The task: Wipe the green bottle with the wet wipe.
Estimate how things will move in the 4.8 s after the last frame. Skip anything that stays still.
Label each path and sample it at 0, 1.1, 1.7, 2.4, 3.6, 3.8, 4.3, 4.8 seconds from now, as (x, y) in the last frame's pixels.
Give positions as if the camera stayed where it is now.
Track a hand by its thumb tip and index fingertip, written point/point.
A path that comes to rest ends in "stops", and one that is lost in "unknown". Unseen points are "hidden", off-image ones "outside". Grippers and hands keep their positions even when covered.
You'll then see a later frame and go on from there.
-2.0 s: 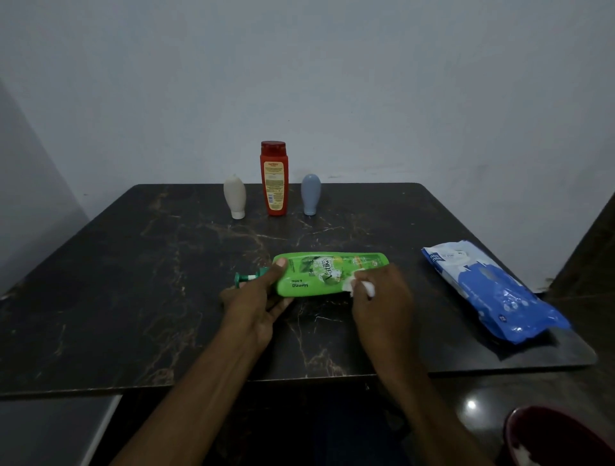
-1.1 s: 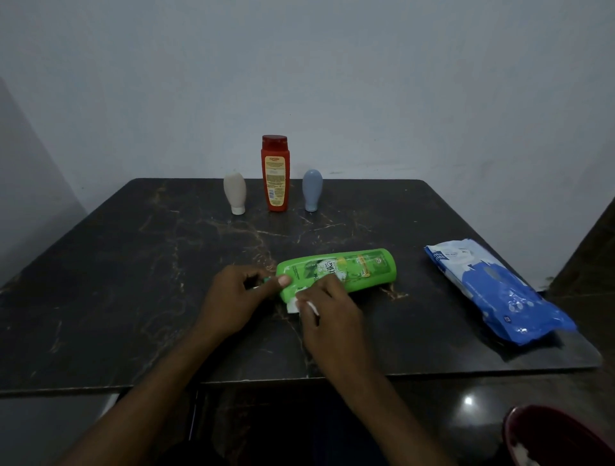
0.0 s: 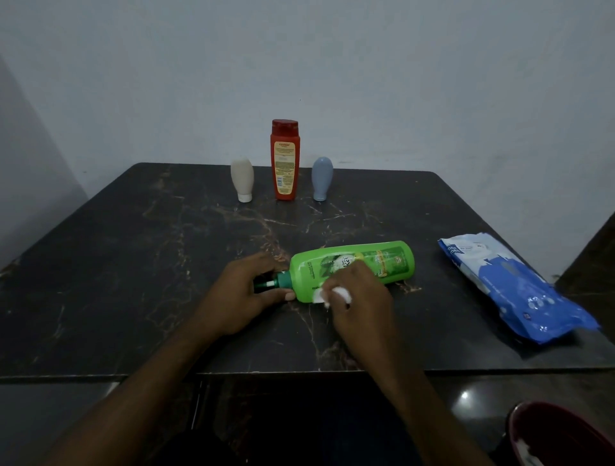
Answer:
white wet wipe: (332, 295) (328, 294) (372, 278) (326, 282) (308, 259) (297, 267) (373, 252) (409, 249)
right hand: (330, 291)/(324, 293) (327, 290)/(324, 293) (360, 273)/(362, 272) (326, 278)/(323, 268) (313, 265)/(306, 245) (301, 285)/(292, 259) (377, 261)/(371, 244) (418, 253)/(413, 240)

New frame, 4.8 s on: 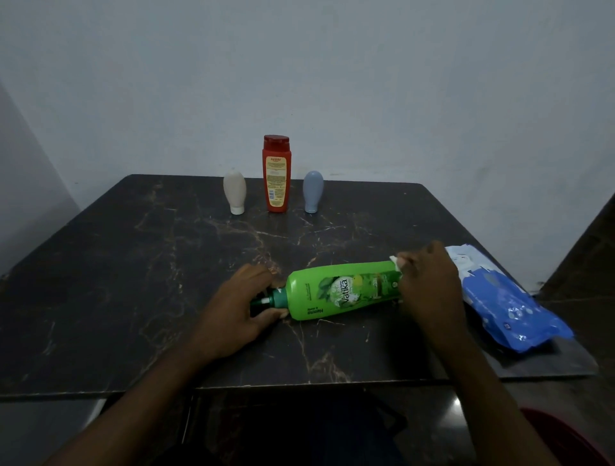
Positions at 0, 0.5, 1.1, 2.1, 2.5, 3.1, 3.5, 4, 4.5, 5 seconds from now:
white wet wipe: (396, 261) (338, 286) (407, 286) (405, 271) (355, 281) (329, 291) (395, 279) (345, 287) (291, 302) (375, 288)
left hand: (287, 312)/(282, 291) (289, 313)/(284, 292) (292, 313)/(288, 295) (293, 314)/(284, 301) (288, 312)/(282, 295) (285, 309)/(287, 288) (272, 308)/(288, 280) (274, 309)/(289, 284) (270, 312)/(288, 292) (266, 309)/(292, 288)
right hand: (404, 265)/(400, 252) (342, 284)/(339, 272) (406, 284)/(410, 277) (401, 268)/(402, 267) (363, 292)/(358, 270) (328, 303)/(331, 282) (393, 282)/(391, 276) (355, 295)/(345, 275) (300, 313)/(292, 287) (376, 293)/(374, 279)

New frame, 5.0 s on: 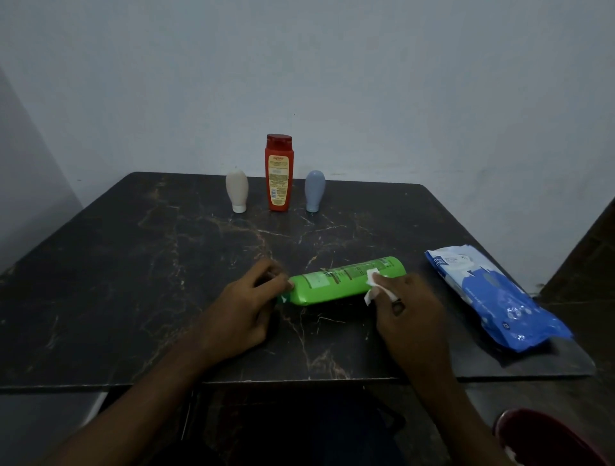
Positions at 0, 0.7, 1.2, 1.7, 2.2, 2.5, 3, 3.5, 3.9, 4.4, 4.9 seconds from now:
white wet wipe: (376, 286) (317, 311) (308, 303) (399, 274) (343, 293) (395, 282) (404, 280) (361, 287) (325, 288) (383, 277) (335, 283)
left hand: (267, 306)/(293, 285) (294, 312)/(294, 290) (293, 308)/(289, 290) (291, 311)/(287, 295) (286, 312)/(281, 295) (290, 313)/(282, 296) (291, 312)/(282, 297) (292, 314)/(282, 297) (290, 314)/(284, 297) stops
right hand: (377, 291)/(374, 277) (313, 315)/(313, 299) (309, 306)/(306, 294) (401, 275)/(401, 279) (342, 298)/(341, 285) (398, 287)/(395, 282) (409, 282)/(401, 288) (364, 292)/(361, 277) (327, 295)/(324, 274) (388, 276)/(388, 263) (339, 278)/(337, 281)

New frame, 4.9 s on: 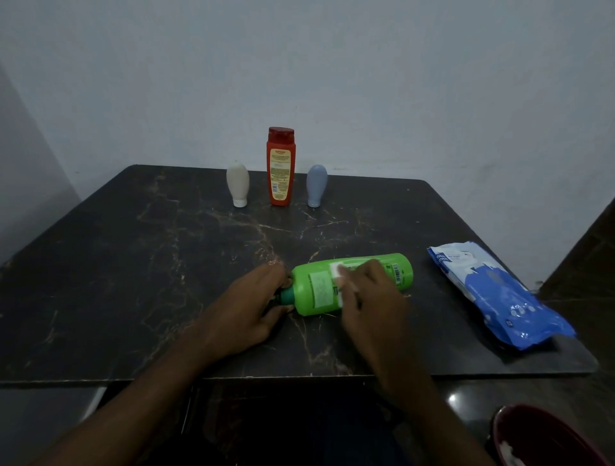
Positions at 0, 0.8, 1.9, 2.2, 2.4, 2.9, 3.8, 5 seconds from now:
green pump bottle: (346, 283) (346, 280) (345, 278) (347, 278) (358, 273) (347, 280) stops
white wet wipe: (338, 279) (385, 268) (393, 254) (328, 257) (290, 268) (381, 255) (379, 253) (392, 260)
left hand: (290, 308)/(290, 290) (284, 305)/(293, 286) (281, 308)/(293, 289) (280, 311)/(294, 291) (277, 321)/(296, 289) (280, 307)/(292, 289) (285, 302)/(291, 283) (291, 302)/(288, 273)
right hand: (342, 274)/(340, 277) (392, 263)/(387, 276) (401, 260)/(396, 251) (335, 273)/(323, 246) (293, 283)/(285, 259) (387, 264)/(382, 253) (384, 261)/(380, 257) (397, 253)/(391, 255)

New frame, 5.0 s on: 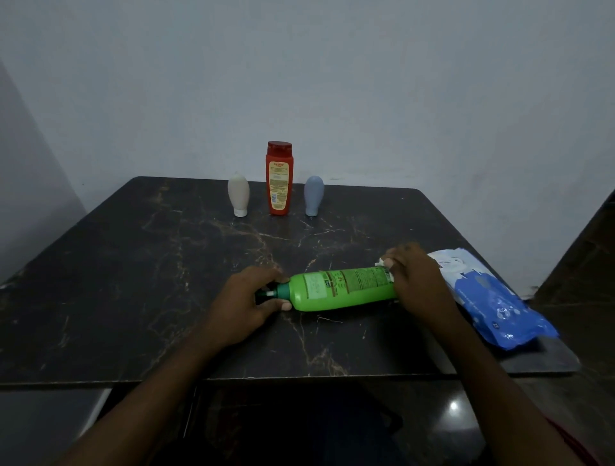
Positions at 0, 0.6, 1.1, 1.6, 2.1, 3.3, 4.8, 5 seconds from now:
green pump bottle: (342, 288) (302, 321) (270, 337) (256, 295) (256, 294) (256, 285) stops
white wet wipe: (384, 266) (326, 315) (347, 309) (348, 283) (320, 273) (342, 276) (322, 277) (313, 286)
left hand: (289, 306)/(286, 279) (284, 265)/(265, 288) (319, 306)/(289, 291) (327, 302)/(306, 262) (324, 311)/(295, 265) (290, 292)/(293, 274) (293, 306)/(286, 274) (305, 300)/(281, 275)
right hand: (389, 259)/(383, 261) (328, 315)/(327, 313) (342, 299)/(339, 299) (347, 279)/(347, 268) (326, 282)/(318, 259) (341, 265)/(333, 265) (317, 278)/(311, 273) (324, 289)/(311, 276)

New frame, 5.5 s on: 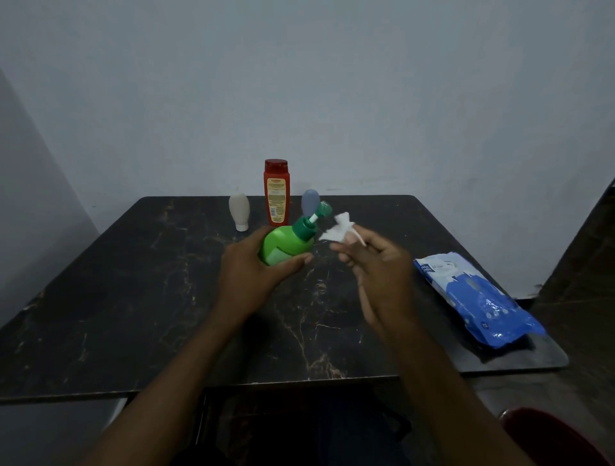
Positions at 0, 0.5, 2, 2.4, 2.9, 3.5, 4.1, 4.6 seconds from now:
green pump bottle: (285, 244) (280, 245) (266, 282) (269, 284) (244, 263) (277, 276) (277, 285) (280, 285)
white wet wipe: (340, 230) (311, 234) (333, 270) (327, 278) (342, 298) (319, 279) (309, 279) (324, 260)
left hand: (310, 259)/(290, 234) (304, 257)/(285, 238) (292, 295)/(281, 271) (292, 300)/(283, 271) (259, 233)/(237, 220) (261, 257)/(262, 260) (294, 299)/(294, 253) (295, 303)/(293, 263)
right hand: (350, 238)/(347, 227) (315, 230)/(311, 223) (337, 271)/(336, 256) (329, 286)/(327, 267) (343, 294)/(338, 286) (319, 271)/(311, 274) (307, 270)/(299, 269) (331, 271)/(326, 255)

